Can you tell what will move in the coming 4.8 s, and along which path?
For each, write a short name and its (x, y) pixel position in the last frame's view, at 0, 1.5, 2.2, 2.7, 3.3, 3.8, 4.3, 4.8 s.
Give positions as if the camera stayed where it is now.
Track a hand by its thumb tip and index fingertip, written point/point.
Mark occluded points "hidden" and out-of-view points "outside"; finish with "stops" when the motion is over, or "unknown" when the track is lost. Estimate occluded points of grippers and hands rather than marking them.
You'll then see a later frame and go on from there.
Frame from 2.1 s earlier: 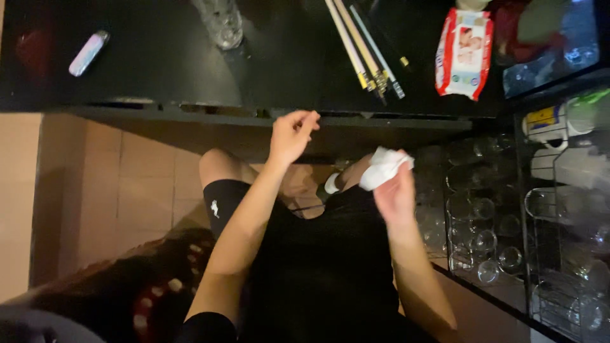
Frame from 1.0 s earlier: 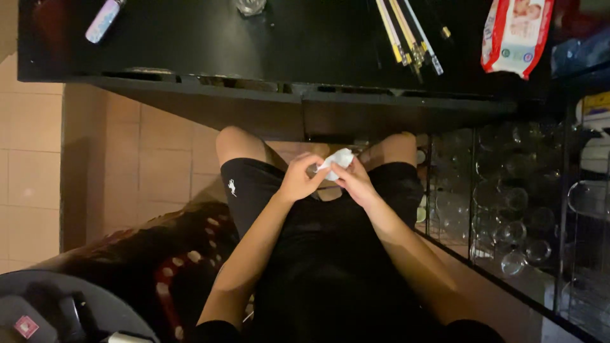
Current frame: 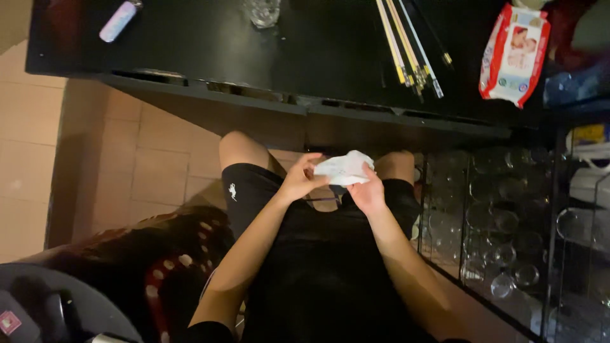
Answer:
white wet wipe: (344, 169) (351, 163) (366, 145) (344, 167) (367, 143) (370, 141) (332, 177) (387, 134)
yellow chopstick: hidden (378, 145) (355, 161) (351, 159) (356, 161) (357, 163) (345, 150) (363, 155)
left hand: (328, 182)/(322, 157) (339, 194)/(348, 188) (331, 187)/(337, 186) (334, 190)/(338, 187) (333, 189)/(337, 185) (334, 190)/(339, 185) (331, 187)/(335, 182) (336, 194)/(335, 188)
right hand: (365, 162)/(355, 156) (376, 159)/(355, 148) (371, 143)/(367, 134) (345, 167)/(343, 165) (364, 147)/(362, 143) (373, 142)/(371, 140) (335, 173)/(333, 167) (385, 132)/(383, 129)

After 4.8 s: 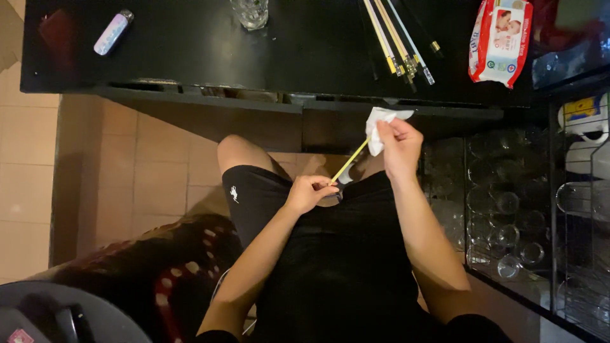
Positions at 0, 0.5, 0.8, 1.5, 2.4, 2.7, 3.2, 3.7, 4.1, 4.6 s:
white wet wipe: (382, 126) (354, 153) (394, 125) (386, 117) (388, 132) (348, 155) (391, 121) (333, 170) (397, 118) (330, 176)
left hand: (337, 190)/(335, 185) (335, 186)/(342, 183) (334, 186)/(335, 179) (326, 178)/(333, 173) (330, 183)/(329, 178) (326, 179)/(329, 173) (329, 181)/(331, 176) (328, 181)/(331, 175) (325, 175)/(331, 171) (322, 175)/(327, 174)
right hand: (380, 125)/(377, 121) (360, 146)/(358, 142) (397, 123)/(391, 122) (393, 119)/(390, 116) (390, 128)/(388, 126) (339, 163)/(338, 160) (390, 122)/(383, 120) (336, 167)/(333, 165) (392, 116)/(388, 112) (334, 168)/(331, 163)

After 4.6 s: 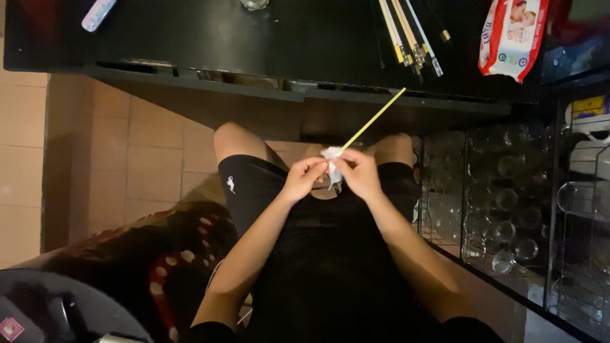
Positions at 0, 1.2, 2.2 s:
white wet wipe: (333, 165) (429, 102) (353, 142)
yellow chopstick: (365, 127) (371, 139) (367, 133)
right hand: (337, 156)/(334, 152) (418, 103)/(414, 98) (362, 137)/(358, 134)

